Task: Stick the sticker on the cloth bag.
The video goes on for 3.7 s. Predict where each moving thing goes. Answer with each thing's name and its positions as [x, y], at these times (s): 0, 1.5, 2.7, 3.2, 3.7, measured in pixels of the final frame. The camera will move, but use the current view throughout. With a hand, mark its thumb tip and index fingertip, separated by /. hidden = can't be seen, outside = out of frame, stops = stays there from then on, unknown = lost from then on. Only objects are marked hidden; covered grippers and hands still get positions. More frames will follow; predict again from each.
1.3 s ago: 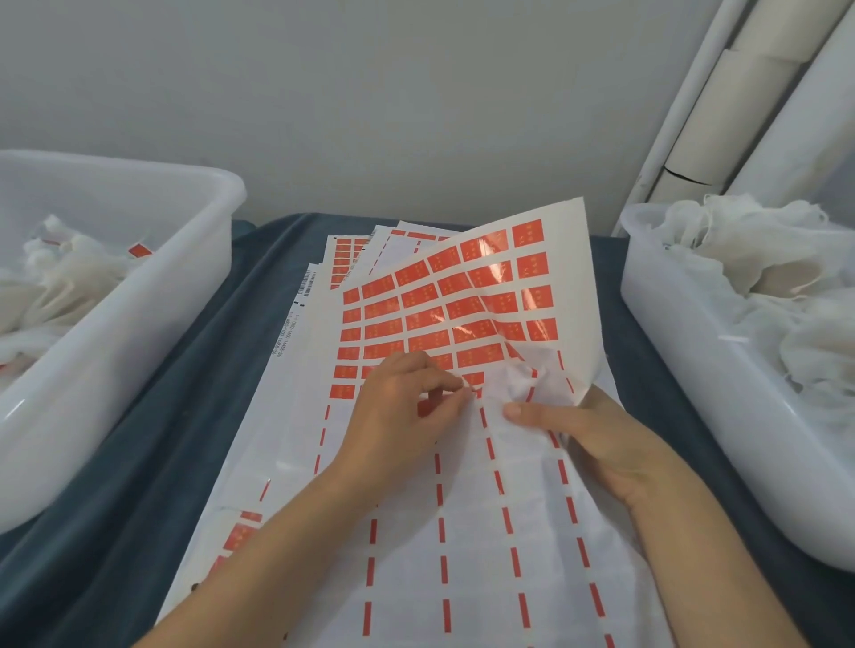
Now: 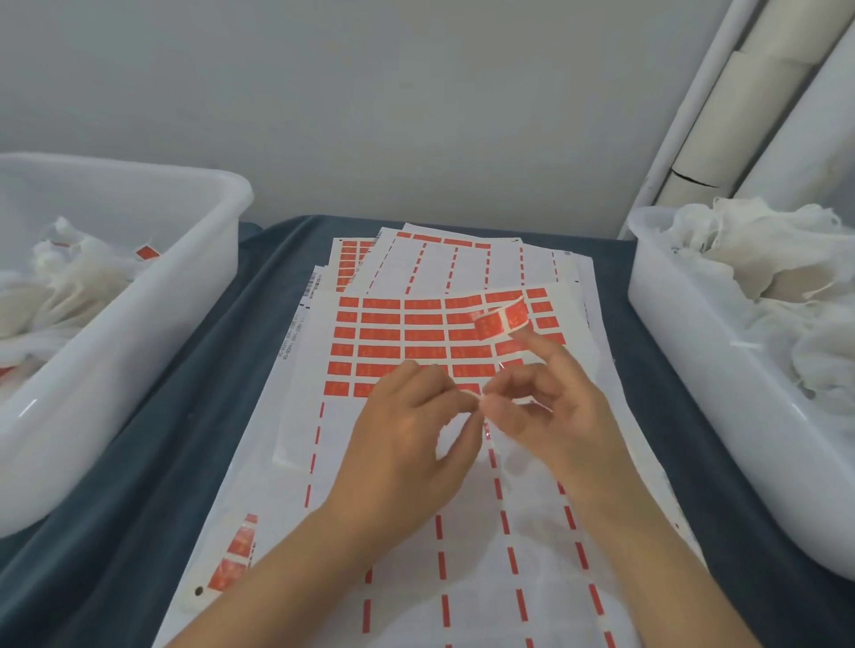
red sticker: [501, 321] [487, 396] [470, 382] [483, 396] [492, 391]
left hand: [482, 418]/[477, 408] [474, 392]/[479, 403] [464, 373]/[468, 389] [481, 388]/[479, 406] [505, 420]/[494, 362]
right hand: [480, 396]/[494, 335] [491, 395]/[484, 385] [491, 391]/[485, 359] [499, 397]/[490, 384] [511, 385]/[493, 388]

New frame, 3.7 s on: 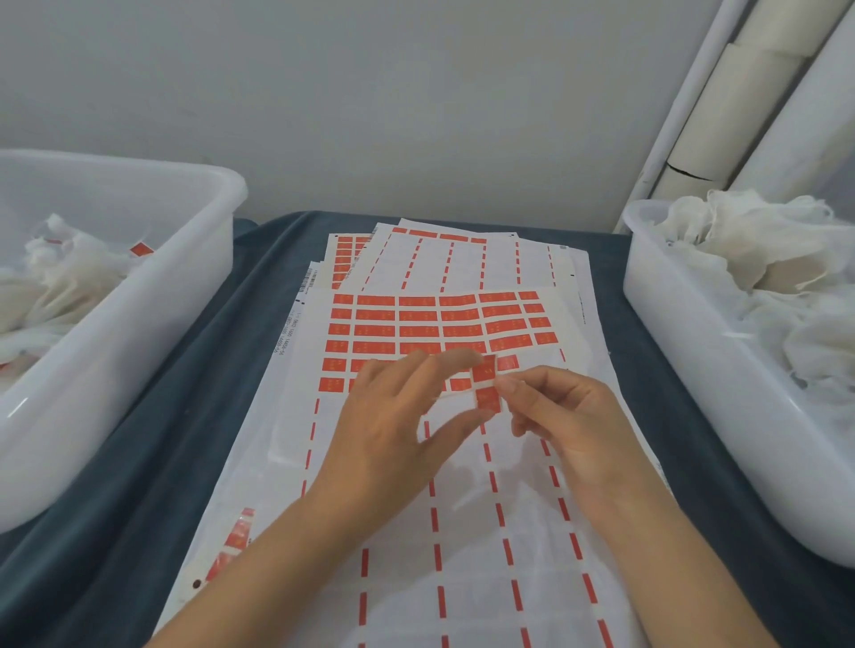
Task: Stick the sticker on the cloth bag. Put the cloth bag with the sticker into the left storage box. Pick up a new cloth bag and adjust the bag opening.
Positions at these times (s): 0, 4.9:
left hand: [499, 411]/[488, 354] [455, 421]/[459, 383]

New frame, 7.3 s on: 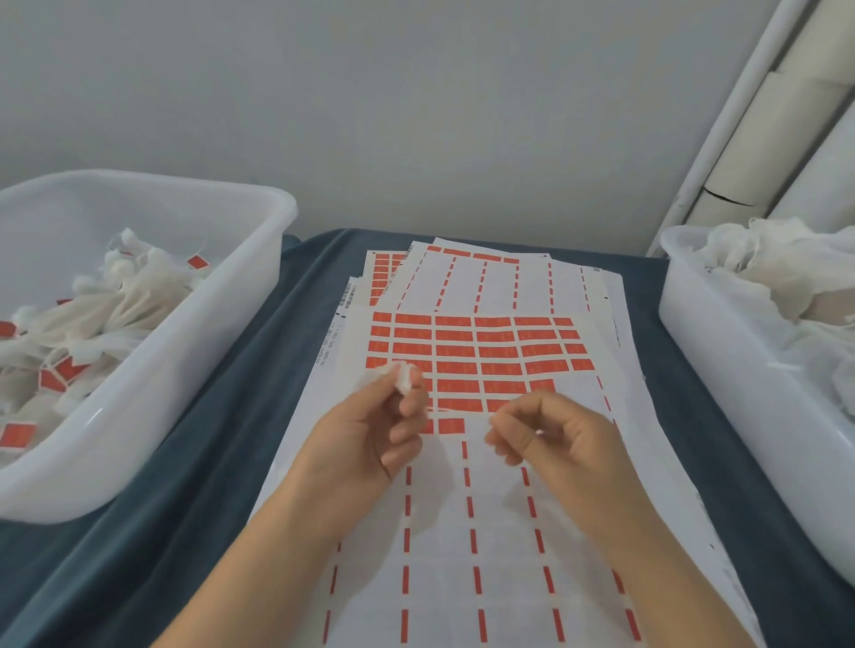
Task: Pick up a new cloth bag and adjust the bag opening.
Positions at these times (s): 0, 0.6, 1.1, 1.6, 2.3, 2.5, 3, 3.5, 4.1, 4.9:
small white cloth bag: [403, 381] [489, 464] [503, 481] [494, 477] [480, 464] [480, 457] [485, 475] [495, 454] [489, 461] [478, 477]
left hand: [413, 369]/[434, 376] [493, 436]/[487, 462] [504, 457]/[506, 447] [499, 449]/[501, 445] [476, 425]/[478, 404] [468, 418]/[472, 388] [482, 418]/[470, 373] [489, 436]/[483, 419] [470, 430]/[465, 422] [414, 382]/[421, 375]
right hand: [495, 422]/[488, 424] [504, 418]/[492, 413] [490, 416]/[494, 376] [490, 426]/[475, 414] [479, 424]/[459, 412] [477, 422]/[451, 410] [489, 420]/[452, 418] [491, 413]/[464, 410] [482, 418]/[457, 415] [474, 425]/[467, 377]

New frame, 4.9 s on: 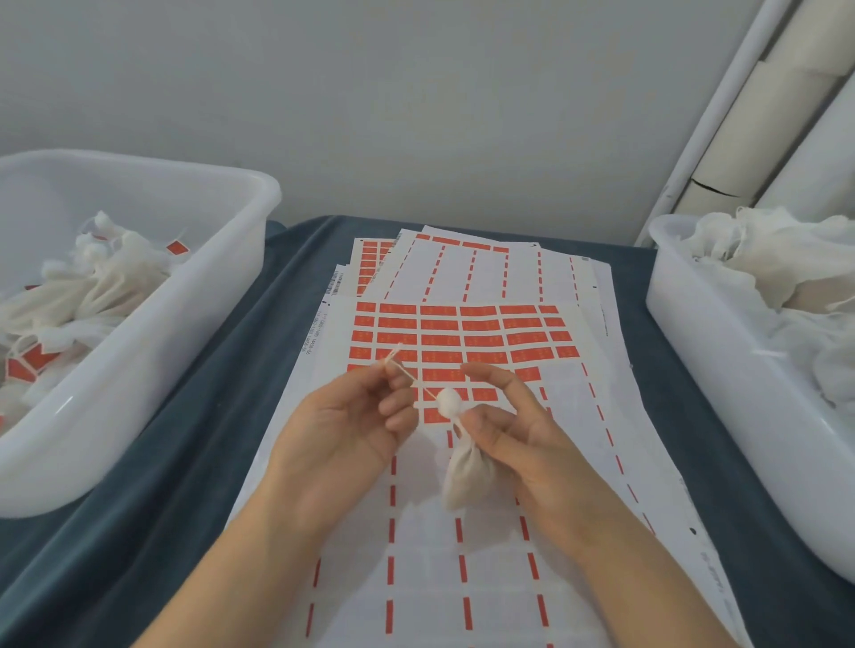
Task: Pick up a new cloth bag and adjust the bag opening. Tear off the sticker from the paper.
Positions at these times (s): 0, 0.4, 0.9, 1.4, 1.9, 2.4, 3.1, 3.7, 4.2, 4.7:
white sheet of red stickers: [434, 461] [434, 461] [452, 458] [449, 456] [453, 457] [464, 458] [464, 461] [458, 464] stops
small white cloth bag: [466, 465] [489, 452] [506, 447] [504, 426] [536, 385] [512, 406] [499, 420] [510, 441] [506, 447] [507, 448]
red sticker: [436, 415] [436, 415] [436, 415] [436, 415] [436, 415] [454, 414] [463, 412] stops
left hand: [402, 370]/[409, 363] [348, 345]/[341, 328] [380, 371]/[347, 336] [351, 356]/[314, 325] [384, 414]/[389, 389] [425, 394]/[428, 366] [437, 406]/[429, 356] [443, 407]/[438, 359] [440, 408]/[433, 352] [447, 418]/[449, 369]
right hand: [462, 413]/[456, 365] [490, 397]/[476, 383] [512, 382]/[500, 380] [504, 394]/[493, 370] [492, 400]/[478, 371] [445, 426]/[459, 394] [447, 426]/[452, 421] [440, 430]/[446, 418] [453, 424]/[445, 420] [444, 422]/[447, 419]

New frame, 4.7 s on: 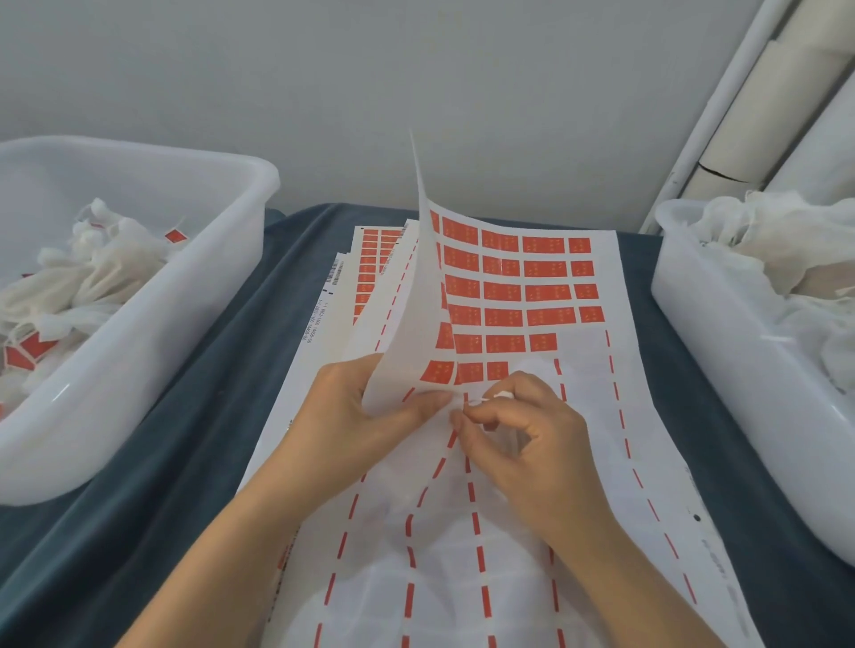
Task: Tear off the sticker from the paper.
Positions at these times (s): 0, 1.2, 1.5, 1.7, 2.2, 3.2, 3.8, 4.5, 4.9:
white sheet of red stickers: [460, 450] [456, 453] [457, 455] [459, 455] [456, 455] [457, 458] [461, 459] [456, 446] [476, 445]
small white cloth bag: [510, 436] [511, 433] [514, 433] [522, 428] [513, 436] [511, 440] [519, 436] [525, 424] [527, 427]
red sticker: [466, 401] [457, 402] [460, 402] [463, 405] [456, 402] [462, 405] [465, 404] [449, 388] [469, 391]
left hand: [450, 404]/[452, 355] [431, 409]/[443, 370] [432, 408]/[440, 362] [432, 410]/[441, 361] [421, 405]/[436, 361] [430, 408]/[443, 361] [435, 408]/[448, 361] [397, 372]/[414, 349] [432, 392]/[440, 350]
right hand: [446, 410]/[449, 407] [448, 423]/[447, 417] [447, 416]/[454, 419] [457, 411]/[464, 411] [444, 428]/[450, 389] [453, 418]/[456, 406] [455, 413]/[454, 400] [468, 397]/[464, 377] [455, 409]/[464, 368]

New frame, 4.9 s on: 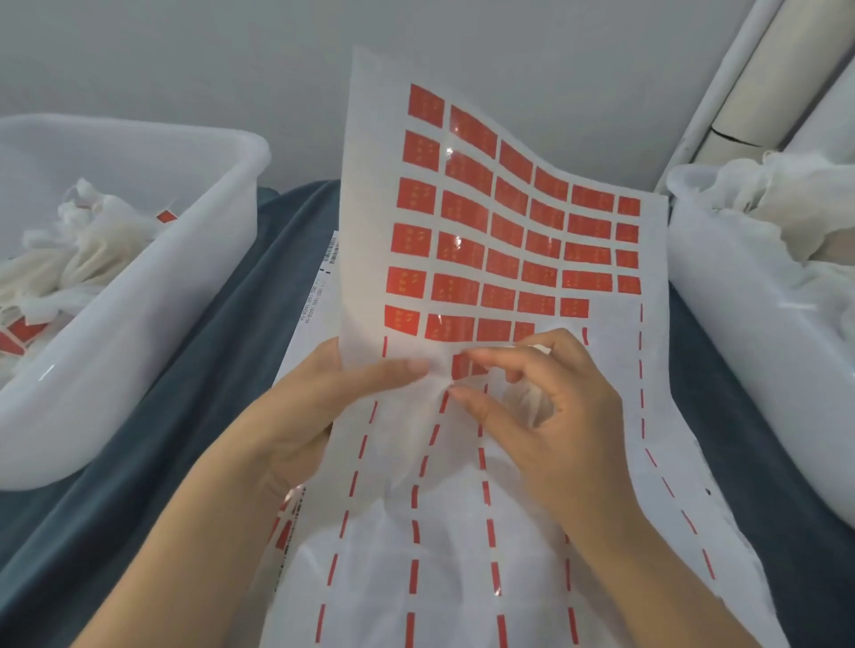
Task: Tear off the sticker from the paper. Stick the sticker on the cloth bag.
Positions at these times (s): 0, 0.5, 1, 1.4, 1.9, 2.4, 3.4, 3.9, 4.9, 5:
white sheet of red stickers: [476, 421] [472, 427] [475, 425] [477, 426] [451, 419] stops
small white cloth bag: [529, 402] [522, 406] [521, 411] [534, 403] [515, 410] [451, 393] [390, 433] [387, 438] [415, 434] [417, 435]
red sticker: [468, 365] [461, 372] [472, 366] [473, 362] [497, 332] [497, 334] [519, 317] [510, 318] [474, 370] [477, 364]
left hand: [429, 367]/[437, 323] [451, 381]/[442, 320] [453, 375]/[447, 317] [447, 370]/[439, 307] [439, 327]/[431, 300] [470, 388]/[484, 371] [425, 338]/[447, 357] [424, 337]/[440, 349] [459, 354]/[479, 344] [466, 361]/[482, 355]
right hand: [454, 384]/[463, 343] [452, 392]/[469, 356] [463, 382]/[468, 370] [467, 374]/[472, 369] [527, 334]/[506, 324] [532, 339]/[512, 328] [531, 329]/[517, 309] [536, 332]/[517, 325] [480, 367]/[448, 350] [486, 364]/[461, 347]

